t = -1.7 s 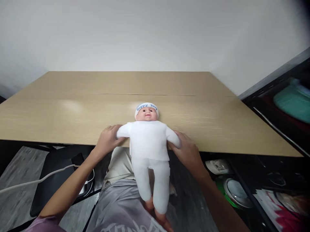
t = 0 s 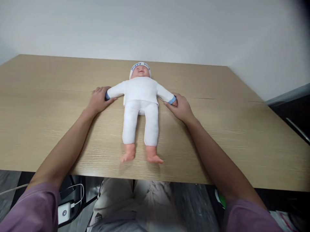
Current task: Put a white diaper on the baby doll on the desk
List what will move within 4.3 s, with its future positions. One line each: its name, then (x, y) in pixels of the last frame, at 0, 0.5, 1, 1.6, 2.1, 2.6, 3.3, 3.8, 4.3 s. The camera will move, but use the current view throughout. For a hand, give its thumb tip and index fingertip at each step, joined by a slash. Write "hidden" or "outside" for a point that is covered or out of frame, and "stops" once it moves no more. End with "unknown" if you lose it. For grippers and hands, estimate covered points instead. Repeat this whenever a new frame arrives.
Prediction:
white diaper with orange print: (160, 206) (160, 206) (160, 206) (160, 206) (160, 206) (160, 206) (157, 201) outside outside
left hand: (116, 98)/(111, 89) (108, 99)/(105, 92) (107, 97)/(106, 92) (109, 100)/(106, 92) (110, 100)/(107, 91) (109, 109)/(98, 96) (160, 199)/(150, 191) outside outside/(135, 220)
right hand: (164, 102)/(167, 95) (172, 104)/(172, 98) (169, 103)/(170, 96) (169, 102)/(171, 96) (168, 103)/(168, 97) (175, 117)/(186, 103) (166, 194)/(166, 190) outside outside/(163, 211)

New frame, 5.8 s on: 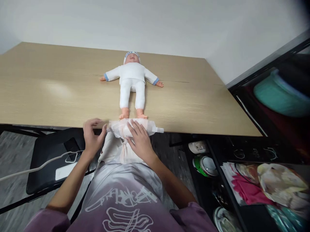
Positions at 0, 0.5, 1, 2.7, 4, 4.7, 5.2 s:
baby doll in white clothes: (132, 77) (132, 77) (133, 76) (131, 61) (132, 76) stops
white diaper with orange print: (129, 143) (131, 140) (131, 138) (132, 99) (130, 100) (132, 93) (132, 86)
left hand: (105, 125)/(101, 121) (125, 114)/(147, 111) (139, 107)/(145, 107) (142, 83)/(146, 75) (116, 105)/(123, 105) (124, 88)/(125, 88) unknown
right hand: (127, 136)/(126, 123) (127, 137)/(126, 123) (126, 137)/(126, 121) (140, 88)/(143, 79) (149, 104)/(142, 104) (145, 93)/(142, 94) unknown

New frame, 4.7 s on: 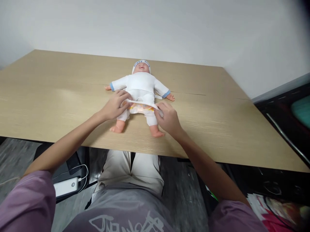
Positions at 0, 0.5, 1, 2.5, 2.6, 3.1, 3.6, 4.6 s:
white diaper with orange print: (141, 108) (141, 99) (141, 93) (140, 99) stops

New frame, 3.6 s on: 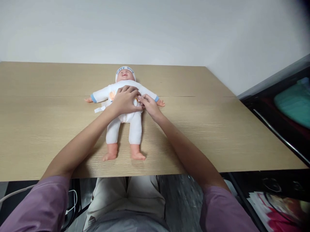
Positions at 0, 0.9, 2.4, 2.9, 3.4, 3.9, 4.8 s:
left hand: (141, 107)/(141, 97) (142, 108)/(142, 98) (142, 107)/(141, 97) (141, 106)/(141, 87) (105, 101)/(106, 101) (112, 104)/(109, 104) (104, 109)/(101, 110)

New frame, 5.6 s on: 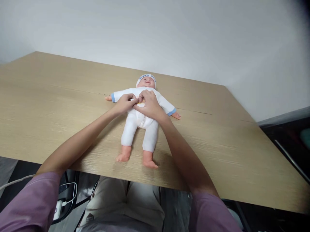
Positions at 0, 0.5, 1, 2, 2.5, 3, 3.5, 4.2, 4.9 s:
left hand: (140, 100)/(133, 104) (139, 97)/(134, 99) (140, 101)/(135, 100) (141, 126)/(132, 126) (139, 125)/(134, 124) (139, 125)/(131, 123) (138, 124)/(130, 116) (139, 126)/(135, 120) (141, 123)/(138, 121)
right hand: (134, 105)/(139, 102) (137, 100)/(140, 103) (143, 100)/(143, 98) (143, 128)/(146, 131) (144, 130)/(145, 130) (143, 130)/(147, 128) (146, 129)/(148, 125) (146, 129)/(146, 126) (143, 131)/(147, 126)

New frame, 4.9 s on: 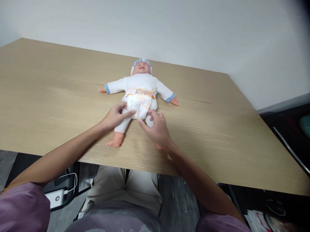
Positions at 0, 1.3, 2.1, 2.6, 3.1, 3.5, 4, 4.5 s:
baby doll in white clothes: (140, 93) (140, 93) (140, 93) (140, 93) (140, 93) (139, 91) (140, 92) (166, 180)
white diaper with orange print: (139, 104) (140, 105) (140, 105) (140, 105) (139, 104) (138, 103) (139, 104) (185, 212)
left hand: (137, 112)/(134, 110) (135, 106)/(135, 109) (135, 107)/(135, 107) (134, 107)/(131, 108) (123, 97)/(122, 104) (121, 91)/(115, 84) (125, 89)/(118, 88) (112, 194)/(109, 176)
right hand: (139, 121)/(144, 116) (143, 111)/(143, 113) (147, 110)/(150, 116) (148, 112)/(150, 115) (158, 105)/(158, 113) (160, 96)/(166, 88) (158, 92)/(159, 90) (188, 149)/(183, 133)

